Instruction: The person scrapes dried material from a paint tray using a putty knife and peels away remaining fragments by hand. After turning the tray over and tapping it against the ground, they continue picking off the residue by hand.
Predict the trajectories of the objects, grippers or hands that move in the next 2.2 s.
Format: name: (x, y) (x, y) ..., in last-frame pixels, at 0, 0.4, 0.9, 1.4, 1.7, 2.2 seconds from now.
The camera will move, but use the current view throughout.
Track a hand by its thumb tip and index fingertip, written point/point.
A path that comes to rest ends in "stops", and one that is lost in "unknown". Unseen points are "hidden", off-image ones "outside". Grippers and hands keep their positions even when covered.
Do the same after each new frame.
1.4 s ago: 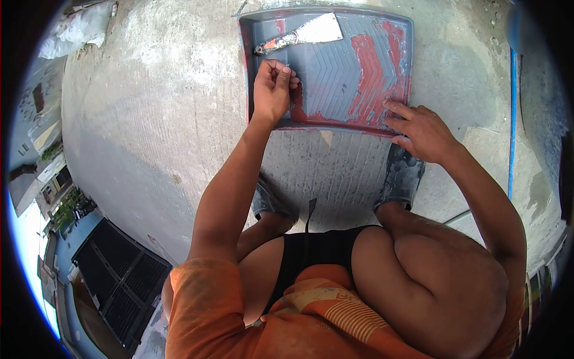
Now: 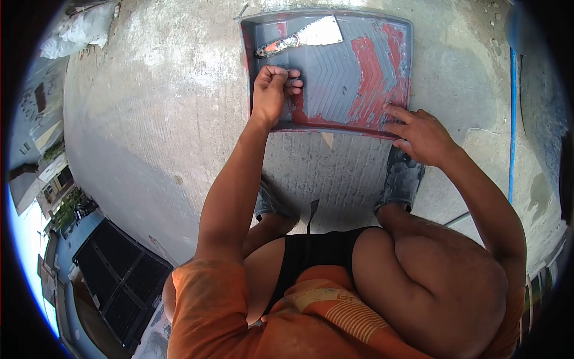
left hand: (284, 70)/(286, 72) (297, 85)/(299, 75) (298, 77)/(296, 75) (292, 66)/(295, 69) (287, 59)/(287, 59) (299, 83)/(298, 78)

